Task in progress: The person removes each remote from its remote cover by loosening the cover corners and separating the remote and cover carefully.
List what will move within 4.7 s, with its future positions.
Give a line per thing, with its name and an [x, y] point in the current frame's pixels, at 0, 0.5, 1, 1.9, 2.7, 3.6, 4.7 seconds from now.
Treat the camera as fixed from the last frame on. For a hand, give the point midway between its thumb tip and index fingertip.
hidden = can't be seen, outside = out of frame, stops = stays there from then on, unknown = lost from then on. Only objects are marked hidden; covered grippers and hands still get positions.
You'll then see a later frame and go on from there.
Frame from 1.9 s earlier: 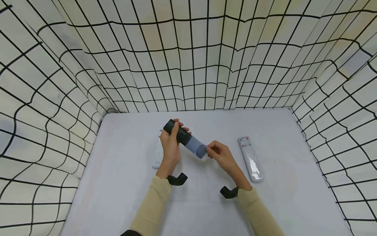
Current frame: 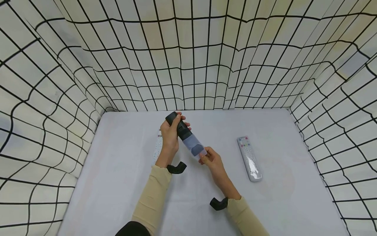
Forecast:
short translucent remote cover: [195, 147] [195, 147] [193, 148] [189, 149] [190, 151] [191, 156] [192, 159]
right hand: [192, 153] [186, 158] [186, 160] [189, 158] [190, 161] [191, 166] [191, 169]

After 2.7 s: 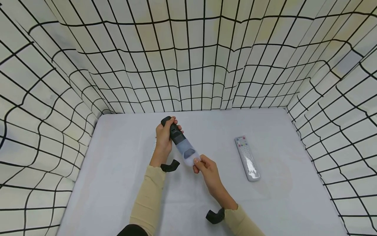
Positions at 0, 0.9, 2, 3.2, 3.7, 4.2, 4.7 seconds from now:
short translucent remote cover: [187, 152] [189, 157] [189, 160] [192, 162] stops
left hand: [168, 118] [166, 120] [166, 120] [175, 117] [175, 117] [173, 117] [164, 118]

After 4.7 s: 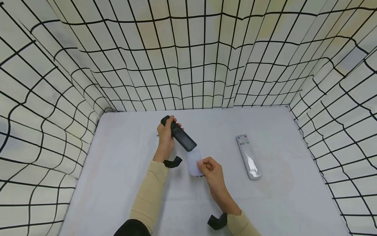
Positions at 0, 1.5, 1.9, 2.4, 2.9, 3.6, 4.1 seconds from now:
black remote control: [179, 134] [164, 155] [164, 159] [167, 157] [176, 150] [195, 156] [199, 154]
short translucent remote cover: [195, 163] [195, 125] [196, 129] stops
left hand: [165, 116] [151, 136] [150, 140] [154, 138] [176, 142] [199, 164] [183, 156]
right hand: [191, 163] [191, 124] [192, 129] [196, 130] [191, 145] [189, 149] [196, 148]

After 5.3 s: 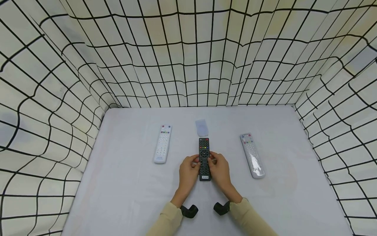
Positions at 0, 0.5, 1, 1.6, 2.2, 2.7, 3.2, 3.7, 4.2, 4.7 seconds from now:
white remote in translucent sleeve: [163, 144] [163, 144] [163, 144] [164, 142] [163, 143] [163, 142] [163, 145] [169, 148] [184, 159] [195, 164]
left hand: [192, 159] [192, 159] [176, 151] [157, 150] [155, 151] [153, 145] [156, 141] [164, 140] [174, 139] [183, 141]
right hand: [202, 155] [202, 155] [202, 156] [189, 155] [176, 153] [167, 146] [163, 147] [165, 153] [178, 153] [186, 153]

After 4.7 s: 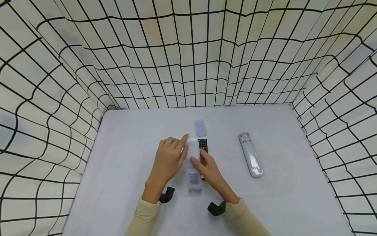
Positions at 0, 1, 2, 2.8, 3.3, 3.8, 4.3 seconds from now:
white remote in translucent sleeve: [193, 164] [198, 169] [202, 174] [200, 175] [199, 178] [198, 174] [196, 172]
left hand: [181, 141] [180, 143] [183, 148] [186, 151] [188, 153] [187, 156] [190, 159]
right hand: [184, 153] [188, 159] [193, 165] [192, 167] [191, 169] [190, 164] [193, 155]

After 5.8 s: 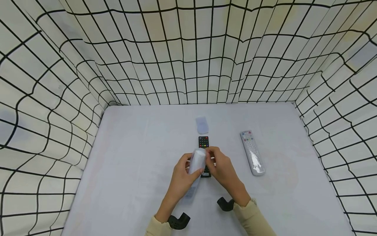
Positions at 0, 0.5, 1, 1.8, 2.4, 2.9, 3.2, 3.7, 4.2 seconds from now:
white remote in translucent sleeve: [195, 172] [198, 169] [198, 168] [177, 155] [175, 156] stops
left hand: [193, 161] [195, 163] [194, 163] [172, 154] [161, 148] [161, 150] [161, 153] [162, 156] [162, 158]
right hand: [199, 153] [202, 152] [199, 153] [179, 151] [174, 148] [173, 149] [175, 151] [176, 155] [177, 156]

